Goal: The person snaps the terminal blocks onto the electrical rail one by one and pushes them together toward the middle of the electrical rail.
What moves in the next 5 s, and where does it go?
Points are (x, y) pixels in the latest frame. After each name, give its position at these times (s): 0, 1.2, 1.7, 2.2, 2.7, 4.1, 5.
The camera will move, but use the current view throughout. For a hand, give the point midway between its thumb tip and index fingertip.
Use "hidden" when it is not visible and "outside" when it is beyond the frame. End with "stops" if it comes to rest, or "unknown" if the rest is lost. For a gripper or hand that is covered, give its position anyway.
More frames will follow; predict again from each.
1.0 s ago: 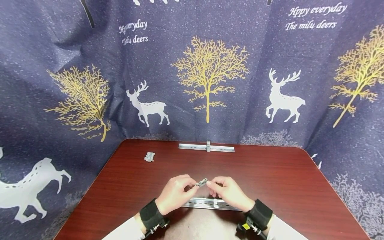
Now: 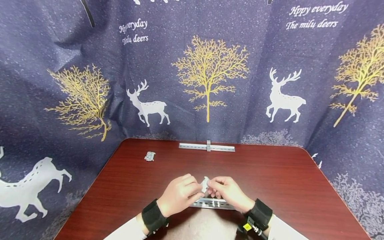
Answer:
grey terminal block: (205, 185) (205, 186) (207, 186) (211, 184) (212, 183) hidden hidden
slotted metal electrical rail: (212, 203) (212, 203) (212, 203) (212, 203) (213, 200) (208, 186) (208, 186)
left hand: (202, 192) (200, 194) (201, 196) (191, 206) (189, 201) (192, 188) (192, 188)
right hand: (206, 187) (207, 187) (208, 188) (210, 186) (212, 184) (202, 179) (201, 183)

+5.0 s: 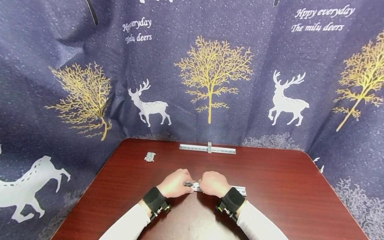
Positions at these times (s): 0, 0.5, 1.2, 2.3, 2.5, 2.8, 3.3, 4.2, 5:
left hand: (193, 190) (193, 191) (192, 191) (192, 187) (184, 172) (168, 157) (149, 157) (148, 162) (150, 160)

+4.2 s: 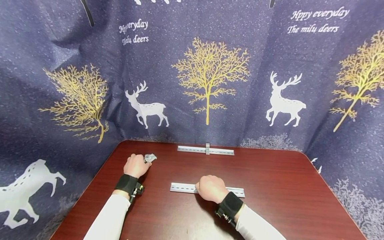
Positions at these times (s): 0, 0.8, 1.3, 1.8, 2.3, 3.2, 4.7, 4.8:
grey terminal block: (151, 158) (152, 159) (156, 157) (164, 157) (174, 160) (190, 165) (194, 163) (194, 163)
left hand: (145, 164) (148, 162) (152, 161) (160, 161) (170, 163) (186, 169) (190, 170) (191, 171)
right hand: (201, 189) (201, 189) (201, 190) (201, 189) (200, 188) (200, 169) (198, 166) (198, 167)

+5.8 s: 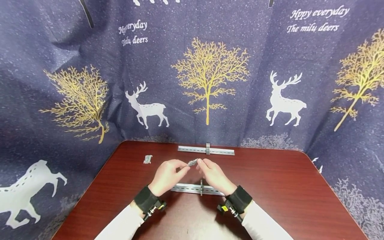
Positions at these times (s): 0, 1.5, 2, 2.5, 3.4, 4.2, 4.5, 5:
grey terminal block: (193, 163) (203, 167) (207, 179) hidden hidden hidden hidden hidden
left hand: (188, 168) (194, 185) (194, 194) (193, 193) stops
right hand: (197, 165) (203, 168) (208, 179) (206, 185) (206, 188) stops

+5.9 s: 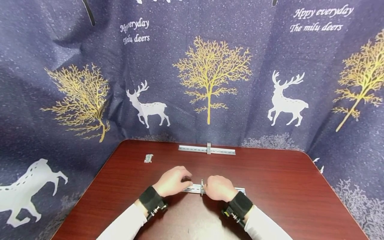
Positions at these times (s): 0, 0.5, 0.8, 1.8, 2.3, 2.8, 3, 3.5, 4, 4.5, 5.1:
grey terminal block: (148, 159) (148, 159) (149, 158) (150, 157) (150, 157) (151, 157) (151, 157) (151, 157) (155, 158) (163, 159) (175, 160)
left hand: (191, 181) (170, 161) (159, 156) (151, 159) (150, 160) (150, 158) (150, 160) (148, 162) (151, 163) (161, 164) (174, 164)

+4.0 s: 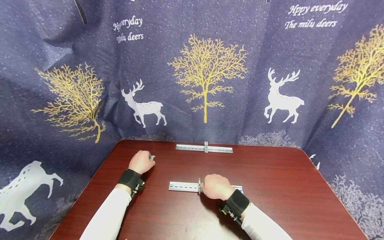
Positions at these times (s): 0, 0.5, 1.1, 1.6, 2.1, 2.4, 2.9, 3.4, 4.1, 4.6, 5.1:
grey terminal block: (152, 158) (160, 159) (172, 159) (176, 161) (180, 162) (185, 164) (192, 167) (195, 169) (198, 167) (199, 163) (198, 161)
left hand: (148, 163) (157, 164) (171, 163) (175, 164) (179, 166) (185, 167) (193, 170) (196, 174) stops
right hand: (204, 189) (205, 189) (204, 188) (205, 189) (206, 184) (206, 177) (204, 170) (201, 171) (202, 169) (204, 166) (203, 164)

